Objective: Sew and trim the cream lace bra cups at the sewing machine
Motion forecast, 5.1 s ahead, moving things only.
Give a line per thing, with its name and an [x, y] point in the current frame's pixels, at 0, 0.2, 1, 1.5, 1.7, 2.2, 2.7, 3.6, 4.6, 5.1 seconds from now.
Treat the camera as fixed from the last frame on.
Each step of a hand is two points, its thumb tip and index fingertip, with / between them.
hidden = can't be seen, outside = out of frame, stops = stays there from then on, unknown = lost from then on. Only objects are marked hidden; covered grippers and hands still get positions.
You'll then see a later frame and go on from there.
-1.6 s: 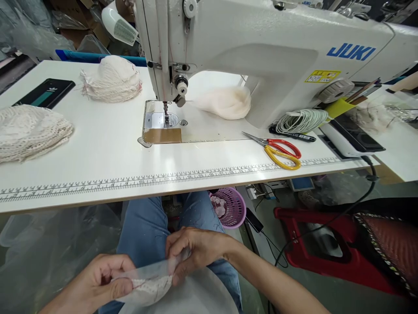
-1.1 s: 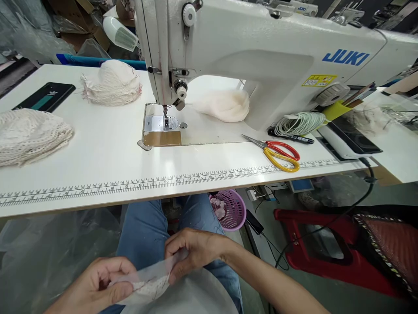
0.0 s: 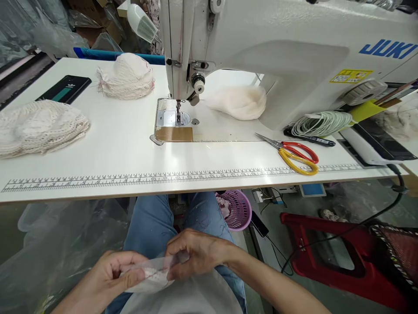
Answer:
cream lace bra cup with sheer lining: [153, 276] [153, 281] [159, 280] [157, 283] [157, 280] [157, 284] [154, 280] [165, 281] stops
left hand: [150, 266]/[157, 274] [155, 292]/[155, 287] [152, 283]/[149, 294] [156, 284]/[148, 296] [154, 283]/[147, 291] [153, 271]/[148, 291] [162, 277]/[155, 293] [159, 278]/[159, 288] [153, 275]/[148, 290] [155, 271]/[151, 285]
right hand: [168, 283]/[167, 278] [168, 285]/[167, 281] [175, 287]/[172, 276] [175, 290]/[171, 278] [172, 282]/[172, 276] [173, 291]/[174, 283] [160, 308]/[172, 284] [187, 285]/[183, 277] [183, 287]/[178, 277] [180, 277]/[178, 276]

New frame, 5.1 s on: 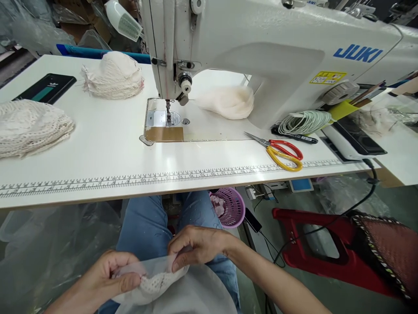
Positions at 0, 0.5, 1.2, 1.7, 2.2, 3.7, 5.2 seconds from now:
cream lace bra cup with sheer lining: [153, 281] [148, 278] [153, 279] [152, 286] [152, 286] [145, 268] [153, 269]
left hand: [145, 272]/[143, 287] [147, 267]/[145, 282] [141, 266]/[145, 274] [142, 271]/[144, 284] [142, 277]/[142, 290] [151, 263]/[155, 264] [154, 271]/[153, 277]
right hand: [171, 277]/[170, 275] [166, 296]/[165, 276] [169, 265]/[165, 264] [172, 272]/[170, 271] [171, 277]/[171, 271] [150, 273]/[159, 262] [153, 274]/[166, 266]

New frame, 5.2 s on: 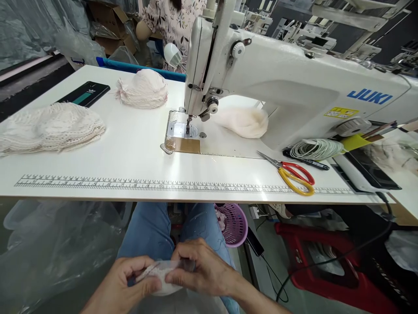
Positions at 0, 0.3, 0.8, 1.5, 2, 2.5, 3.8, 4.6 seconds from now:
cream lace bra cup with sheer lining: [162, 278] [161, 284] [163, 286] [162, 285] [163, 288] [164, 289] [171, 248] [165, 270]
left hand: [164, 280]/[159, 287] [163, 276]/[156, 298] [164, 280]/[159, 298] [164, 276]/[160, 297] [164, 276]/[159, 296] [168, 276]/[165, 294] [166, 247]/[175, 258] [168, 268]/[165, 271]
right hand: [164, 283]/[175, 277] [164, 302]/[174, 283] [164, 309]/[172, 285] [160, 297]/[171, 286] [164, 291]/[171, 286] [165, 296]/[174, 284] [166, 262]/[171, 255] [169, 263]/[176, 262]

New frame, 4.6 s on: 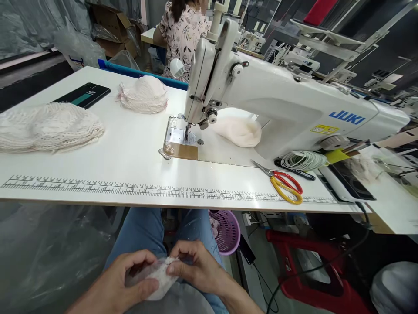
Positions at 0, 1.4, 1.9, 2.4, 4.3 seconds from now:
cream lace bra cup with sheer lining: [159, 278] [158, 290] [161, 286] [159, 281] [209, 266]
left hand: [161, 276]/[158, 280] [148, 288]/[150, 297] [160, 293]/[156, 294] [159, 290]/[149, 293] [210, 271]/[195, 268]
right hand: [163, 271]/[170, 270] [172, 295]/[182, 278] [170, 293]/[179, 275] [161, 289]/[169, 278] [281, 187]/[278, 181]

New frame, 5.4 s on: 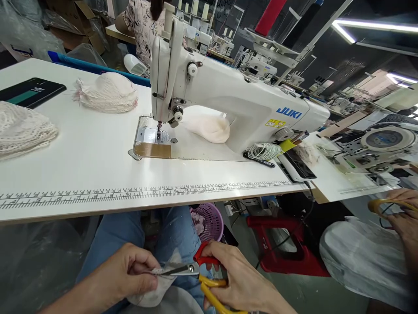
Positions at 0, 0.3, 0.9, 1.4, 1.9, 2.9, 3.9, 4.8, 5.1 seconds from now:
cream lace bra cup with sheer lining: [158, 283] [159, 279] [156, 284] [157, 287] [158, 287] [158, 285] [158, 283] [151, 279] [150, 280]
red and yellow handled scissors: [204, 275] [202, 276] [200, 274] [198, 272] [197, 275] [198, 272] [195, 275] [226, 177] [227, 172]
left hand: [163, 282]/[160, 287] [164, 282]/[161, 287] [164, 271]/[161, 283] [164, 275]/[155, 289] [166, 278]/[151, 293] [160, 281]/[159, 285] [163, 278]/[157, 284] [156, 273]/[150, 280] [157, 271]/[153, 275]
right hand: [206, 293]/[201, 262] [205, 293]/[199, 265] [211, 297]/[203, 274] [210, 287]/[196, 269] [203, 288]/[201, 278] [205, 284]/[201, 266] [195, 287]/[200, 277] [226, 180]/[226, 174] [233, 173]/[233, 168]

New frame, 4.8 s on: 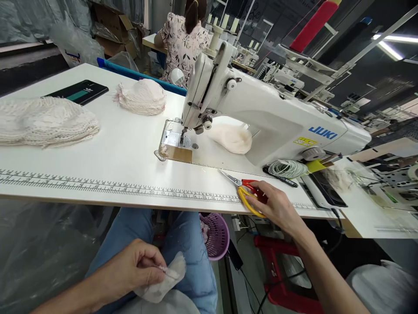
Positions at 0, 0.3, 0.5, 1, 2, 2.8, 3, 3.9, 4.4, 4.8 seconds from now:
cream lace bra cup with sheer lining: [163, 280] [163, 281] [165, 282] [157, 290] [157, 290] [154, 292] [154, 289] [159, 289] [159, 287] [163, 294]
left hand: [170, 276]/[162, 281] [170, 273]/[165, 276] [170, 277]/[164, 278] [158, 296]/[152, 291] [146, 298]/[155, 293] [159, 281]/[150, 306] [159, 278]/[145, 303] [150, 296]/[151, 305] [151, 303]/[157, 303] [154, 302]/[156, 307]
right hand: [245, 193]/[245, 187] [254, 187]/[252, 182] [210, 241]/[211, 224] [159, 307]/[175, 286] [166, 296]/[173, 283] [160, 296]/[165, 286] [159, 289]/[167, 281] [173, 289]/[179, 281] [173, 285]/[179, 277] [177, 283]/[181, 277]

